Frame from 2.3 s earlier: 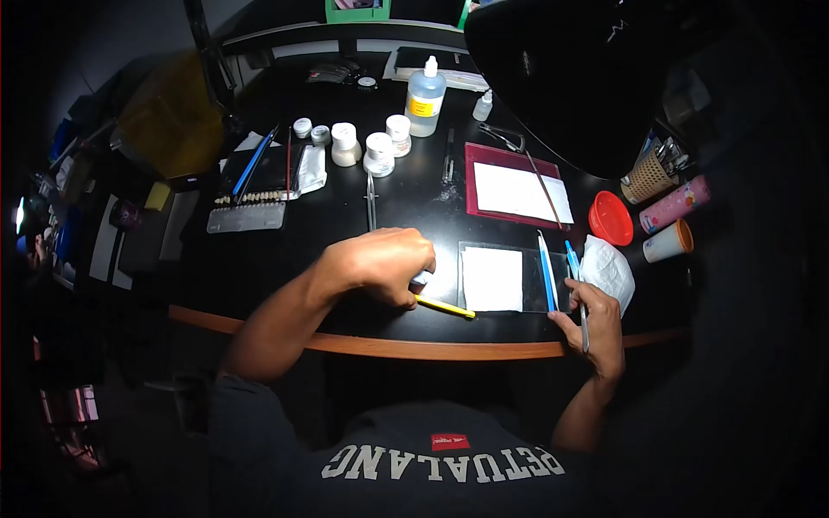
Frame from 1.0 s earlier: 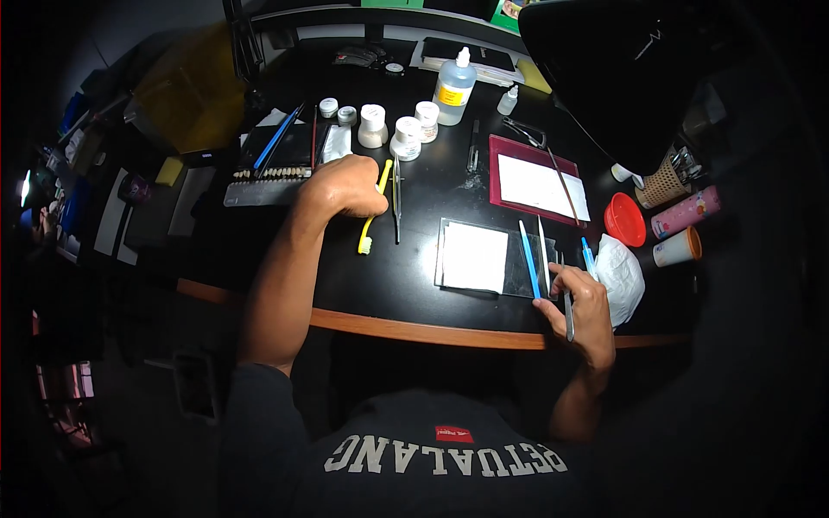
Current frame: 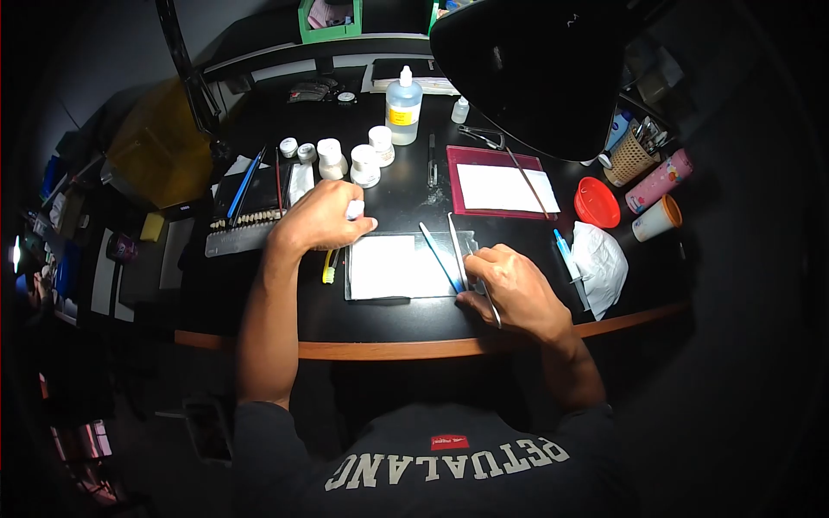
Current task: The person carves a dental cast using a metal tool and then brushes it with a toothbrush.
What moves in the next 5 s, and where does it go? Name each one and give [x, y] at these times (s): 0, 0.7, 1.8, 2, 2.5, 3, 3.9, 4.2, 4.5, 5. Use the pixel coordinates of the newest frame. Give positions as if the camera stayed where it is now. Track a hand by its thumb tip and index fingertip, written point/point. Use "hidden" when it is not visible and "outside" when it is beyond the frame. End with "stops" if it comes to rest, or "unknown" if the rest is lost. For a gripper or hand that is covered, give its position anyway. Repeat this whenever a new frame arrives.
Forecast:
small dental cast: [355, 210] [405, 206] [452, 322] [453, 315] [447, 318] [457, 326] [475, 315] [474, 314] [474, 319] [465, 326]
metal carving knife: [488, 297] [492, 238] [523, 321] [511, 334] [514, 328] stops
black desk lamp: [531, 75] [531, 75] [531, 75] [531, 75] [531, 75] [531, 75] [522, 46] [546, 62] [523, 150] [523, 230]
left hand: [369, 224]/[349, 221] [415, 222]/[416, 196] [464, 332]/[466, 305] [465, 328]/[457, 301] [456, 335]/[448, 312] [470, 329]/[463, 313] [611, 41]/outside [647, 53]/[540, 0] [693, 107]/[550, 22] [678, 406]/[540, 78]
right hand: [466, 297]/[474, 279] [464, 211]/[464, 192] [500, 300]/[498, 288] [485, 312]/[483, 308] [490, 306]/[482, 296] [476, 326]/[482, 317] [487, 307]/[499, 308] [488, 305]/[498, 308] [492, 307]/[500, 311] [479, 314]/[490, 317]

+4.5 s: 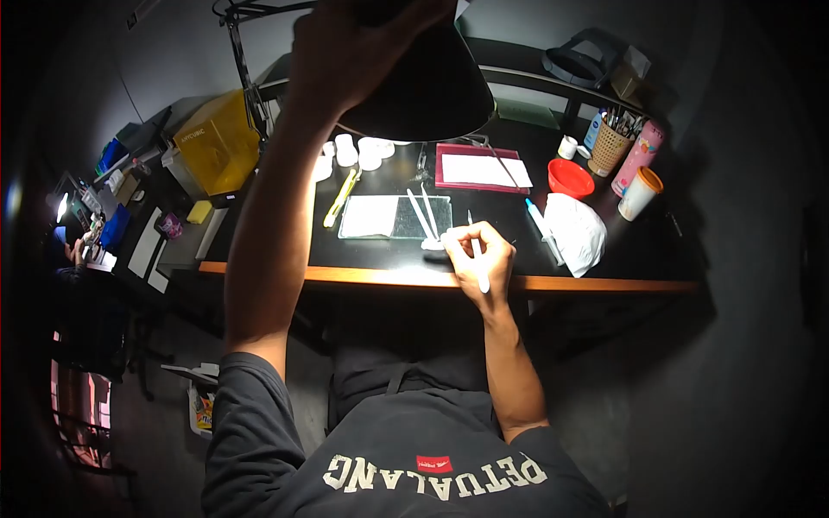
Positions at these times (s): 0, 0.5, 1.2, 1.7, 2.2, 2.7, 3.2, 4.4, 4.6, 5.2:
small dental cast: [434, 245] [427, 253] [427, 253] [420, 258] [418, 257] [414, 261] stops
metal carving knife: [478, 256] [477, 256] [477, 256] [482, 261] [468, 266] [462, 280] [458, 288] [452, 299] stops
black desk lamp: [414, 80] [390, 95] [418, 104] [436, 111] stops
left hand: [423, 5]/[393, 15] [328, 32]/[343, 26] [428, 271]/[424, 245] [419, 271]/[416, 252] [416, 271]/[412, 254] [412, 273]/[412, 253] stops
right hand: [449, 234]/[457, 239] [438, 241]/[450, 246] [437, 244]/[447, 244] [460, 228]/[451, 227] [437, 248]/[441, 235] [428, 256]/[429, 247] [430, 263]/[434, 258] [427, 275]/[431, 272] stops

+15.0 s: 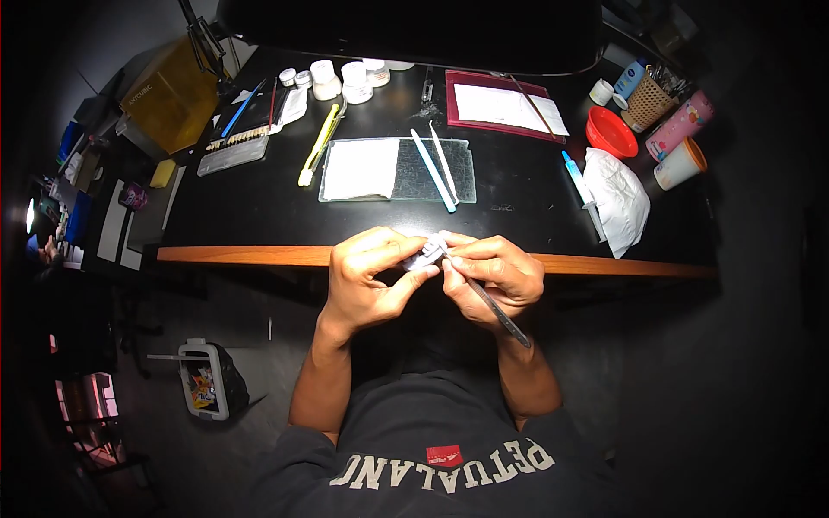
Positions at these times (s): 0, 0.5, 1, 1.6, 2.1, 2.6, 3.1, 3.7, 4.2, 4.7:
left hand: [430, 268]/[426, 240] [431, 268]/[426, 243] [420, 255]/[425, 230] [421, 255]/[424, 234] [424, 272]/[427, 242] [435, 271]/[430, 244] [435, 269]/[428, 244] [435, 269]/[426, 246] [420, 259]/[426, 233] [417, 259]/[424, 236]

